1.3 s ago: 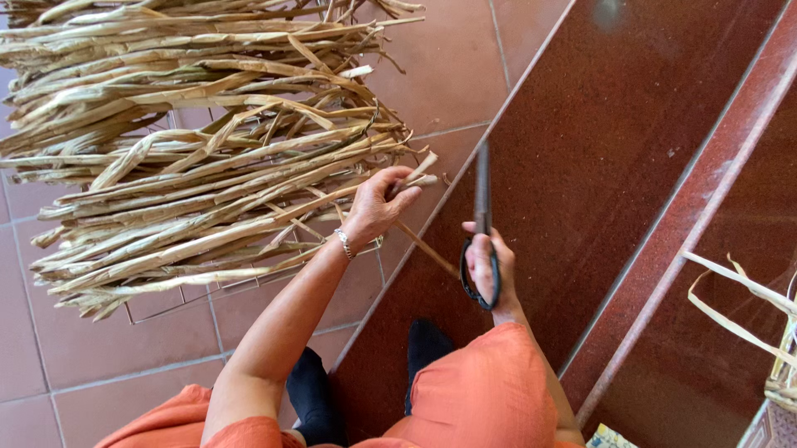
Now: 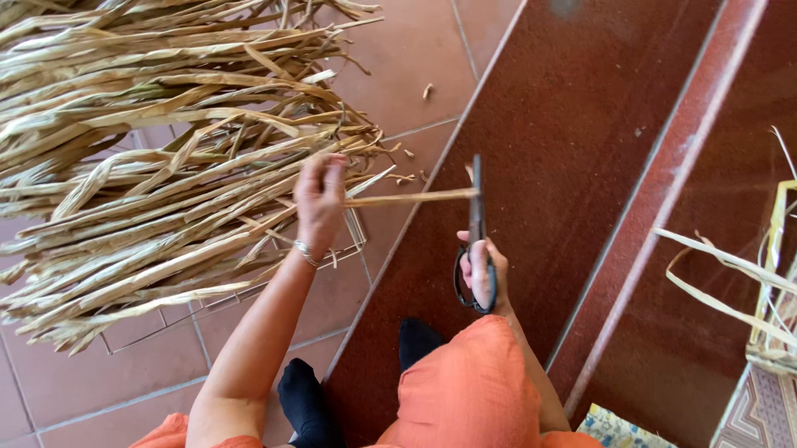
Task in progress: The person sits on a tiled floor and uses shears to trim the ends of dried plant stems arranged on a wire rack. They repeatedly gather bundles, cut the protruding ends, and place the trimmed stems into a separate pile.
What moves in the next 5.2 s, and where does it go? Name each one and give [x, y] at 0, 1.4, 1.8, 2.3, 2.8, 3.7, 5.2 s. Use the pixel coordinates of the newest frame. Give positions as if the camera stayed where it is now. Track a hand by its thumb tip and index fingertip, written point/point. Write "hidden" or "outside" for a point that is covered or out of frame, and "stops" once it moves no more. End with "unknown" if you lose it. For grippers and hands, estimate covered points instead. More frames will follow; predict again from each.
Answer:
black-handled shears: [478, 236] [405, 237] [425, 233] [413, 239] [423, 230] [413, 245] [478, 203]
pair of dried stems: hidden hidden hidden hidden hidden [356, 145] [382, 175]
left hand: [342, 161]/[343, 157] [347, 173]/[345, 167] [355, 202]/[346, 201] [363, 173]/[359, 169] [347, 175]/[347, 158] [359, 155]/[355, 149] [375, 185]/[374, 177]
right hand: [481, 242]/[461, 235] [400, 244]/[398, 221] [418, 245]/[409, 238] [415, 247]/[404, 232] [418, 242]/[408, 233] [418, 258]/[404, 237] [475, 211]/[462, 199]

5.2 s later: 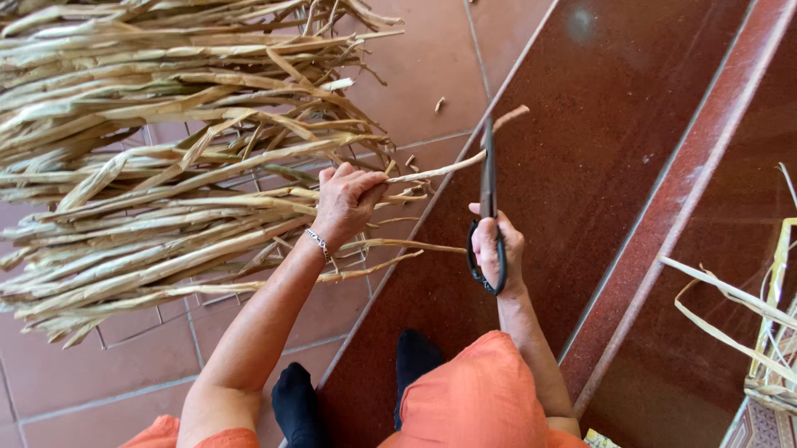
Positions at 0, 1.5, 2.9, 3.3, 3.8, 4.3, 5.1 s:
black-handled shears: [489, 212] [451, 231] [496, 197] [417, 254] [414, 226] [413, 244] [411, 257]
pair of dried stems: [396, 179] [374, 165] hidden hidden hidden hidden hidden
left hand: [389, 188]/[388, 180] [378, 171]/[378, 162] [348, 154]/[350, 140] [346, 176]/[350, 166] [370, 170]/[369, 163] [348, 168]/[346, 159] [338, 188]/[333, 183]
right hand: [487, 220]/[473, 206] [441, 246]/[445, 208] [493, 204]/[472, 192] [405, 268]/[414, 246] [409, 238]/[407, 217] [405, 256]/[405, 247] [406, 272]/[408, 246]

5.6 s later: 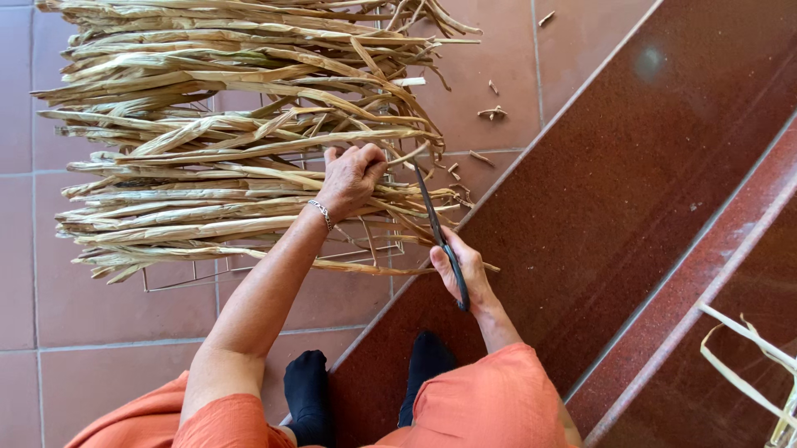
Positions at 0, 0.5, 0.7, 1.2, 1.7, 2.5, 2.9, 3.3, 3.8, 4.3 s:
black-handled shears: [438, 236] [437, 223] [444, 218] [450, 251] [444, 242] [445, 263] [466, 251] [467, 239] [471, 242] [482, 218]
bunch of long dried stems: hidden hidden hidden hidden hidden hidden hidden hidden [398, 133] [401, 117]
left hand: [384, 165]/[381, 166] [386, 164]/[385, 164] [389, 163]/[386, 156] [396, 176]/[395, 177] [404, 186]/[400, 177] [417, 178]/[414, 174] [431, 185]/[431, 185] [438, 192]/[437, 185] [405, 128]/[405, 121] [407, 136]/[409, 121]
right hand: [432, 250]/[437, 225] [428, 235]/[431, 217] [440, 229]/[431, 222] [440, 269]/[448, 241] [437, 256]/[439, 238] [434, 277]/[443, 261] [471, 265]/[458, 247] [472, 246]/[453, 243] [471, 250]/[455, 243] [470, 241]/[475, 211]

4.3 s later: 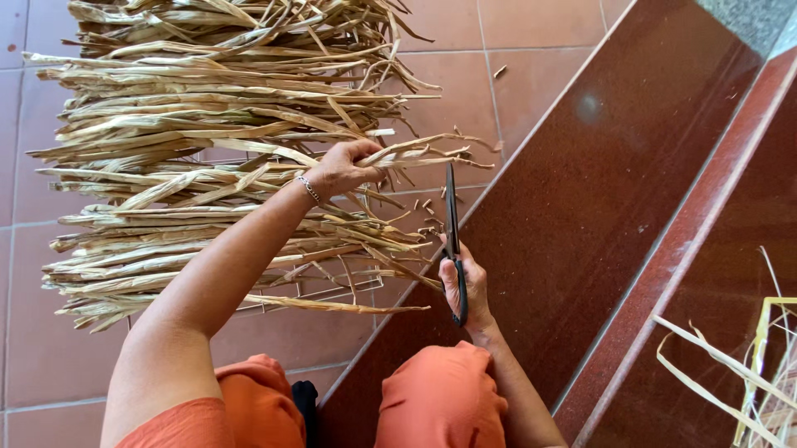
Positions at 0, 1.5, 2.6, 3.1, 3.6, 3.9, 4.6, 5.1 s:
black-handled shears: [453, 243] [498, 195] [460, 224] [466, 253] [414, 282] [435, 266] [431, 268] [427, 247]
bunch of long dried stems: [376, 157] [388, 168] [372, 164] [367, 220] [369, 236] stops
small bunch of dried stems: hidden hidden hidden hidden hidden [367, 183] [352, 157] [327, 151]
left hand: [382, 173]/[384, 160] [387, 185]/[386, 175] [375, 175]/[374, 169] [384, 251]/[387, 230] [381, 195]/[373, 173] [368, 188]/[364, 184] [355, 166]/[358, 168] [338, 161]/[344, 162]
right hand: [444, 263]/[447, 237] [521, 208]/[485, 184] [462, 233]/[447, 226] [459, 260]/[447, 249] [404, 290]/[408, 284] [441, 277]/[422, 274] [433, 279]/[420, 266] [436, 254]/[419, 240]

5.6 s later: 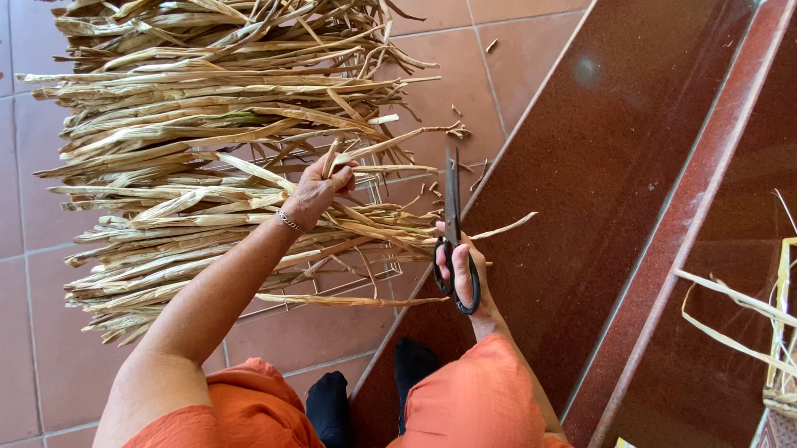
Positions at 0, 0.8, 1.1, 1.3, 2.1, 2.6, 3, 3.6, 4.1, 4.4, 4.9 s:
black-handled shears: [453, 233] [415, 252] [412, 257] [421, 252] [398, 243] [411, 235] [441, 239] [408, 235] [412, 243] [424, 229] [413, 246]
thin dried stem: hidden hidden hidden [336, 159] [320, 169] [348, 184] [343, 176] [352, 196] [352, 185] [359, 198] hidden
left hand: [349, 169]/[356, 166] [380, 216]/[375, 196] [343, 185]/[329, 165] [340, 167]/[341, 164] [339, 185]/[324, 173] [349, 196]/[341, 202] [344, 190]/[344, 190] [346, 206]/[359, 196] [339, 201]/[350, 186] [348, 207]/[360, 200] [361, 180]/[354, 185]
right hand: [461, 246]/[439, 224] [409, 266]/[413, 255] [403, 274]/[411, 261] [412, 265]/[415, 249] [386, 265]/[399, 227] [412, 246]/[403, 239] [452, 254]/[423, 238] [434, 241]/[393, 235] [453, 257]/[401, 253] [440, 237]/[409, 233] [413, 251]/[405, 257]

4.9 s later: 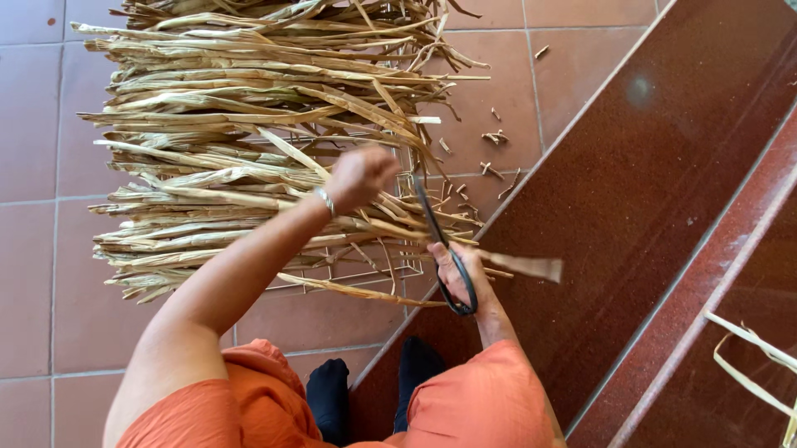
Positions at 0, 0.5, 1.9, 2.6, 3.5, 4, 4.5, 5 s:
black-handled shears: [440, 239] [447, 233] [468, 235] [449, 217] [450, 222] [465, 222] [470, 220] [483, 209]
bunch of pale dried stems: hidden hidden [373, 107] [330, 137] [349, 150] [344, 172] stops
left hand: [395, 167]/[387, 171] [383, 150]/[380, 151] [381, 114]/[380, 107] [350, 136]/[364, 139] [380, 149]/[387, 143] [380, 182]/[387, 160] [375, 174]/[381, 165] [381, 183]/[382, 177]
right hand: [439, 244]/[429, 249] [441, 246]/[434, 232] [472, 243]/[450, 237] [449, 234]/[443, 204] [442, 237]/[447, 206] [465, 228]/[449, 224] [485, 230]/[457, 215] [485, 215]/[466, 209]

